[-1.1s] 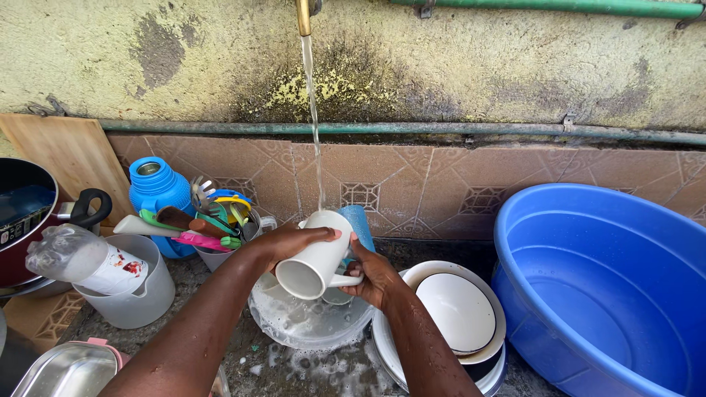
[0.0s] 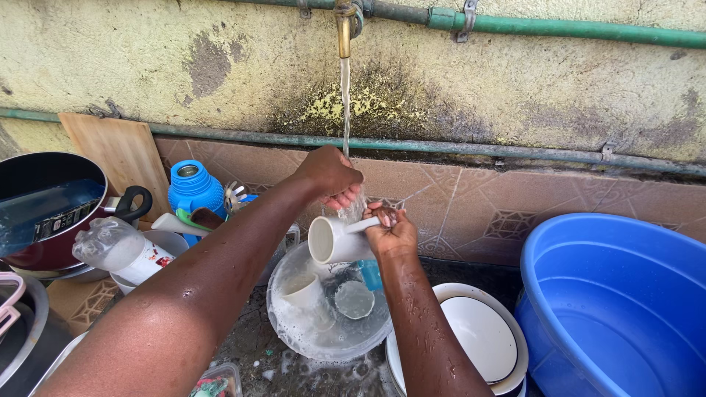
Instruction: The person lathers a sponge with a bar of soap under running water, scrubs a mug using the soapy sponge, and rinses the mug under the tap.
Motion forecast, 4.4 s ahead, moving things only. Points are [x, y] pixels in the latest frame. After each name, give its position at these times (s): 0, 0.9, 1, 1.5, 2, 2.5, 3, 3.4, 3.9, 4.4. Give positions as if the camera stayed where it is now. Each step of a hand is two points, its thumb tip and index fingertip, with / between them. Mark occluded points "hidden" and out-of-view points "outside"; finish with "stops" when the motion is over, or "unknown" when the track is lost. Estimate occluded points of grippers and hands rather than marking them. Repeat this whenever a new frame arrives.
white ceramic mug with handle: [340, 239] [342, 256] [344, 255] [356, 236] [340, 263] [343, 277] [359, 244] [346, 234] [340, 237] [340, 241]
left hand: [359, 181]/[353, 189] [355, 183]/[352, 186] [352, 185]/[348, 189] [352, 234]/[331, 181] [355, 282]/[335, 266] [360, 295]/[331, 282] [359, 262]/[358, 218] [348, 254]/[345, 208] [346, 249]/[335, 204] [351, 251]/[333, 213]
right hand: [400, 209]/[395, 211] [353, 243]/[349, 215] [361, 232]/[357, 220] [387, 233]/[393, 221] [380, 264]/[375, 278] [389, 274]/[376, 295] [360, 249]/[376, 228] [349, 242]/[365, 218] [359, 239]/[364, 221] [376, 225]/[371, 225]

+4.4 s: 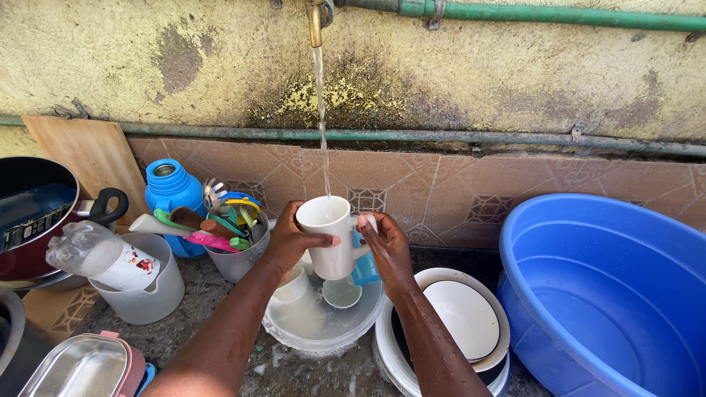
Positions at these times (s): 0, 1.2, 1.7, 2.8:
white ceramic mug with handle: [328, 236] [351, 231] [336, 231] [326, 234]
left hand: [339, 246]/[319, 209] [352, 179]/[352, 189] [349, 175]/[352, 182] [327, 264]/[317, 228]
right hand: [362, 219]/[358, 219] [404, 252]/[386, 263] [383, 230]/[367, 231] [367, 223]/[366, 239]

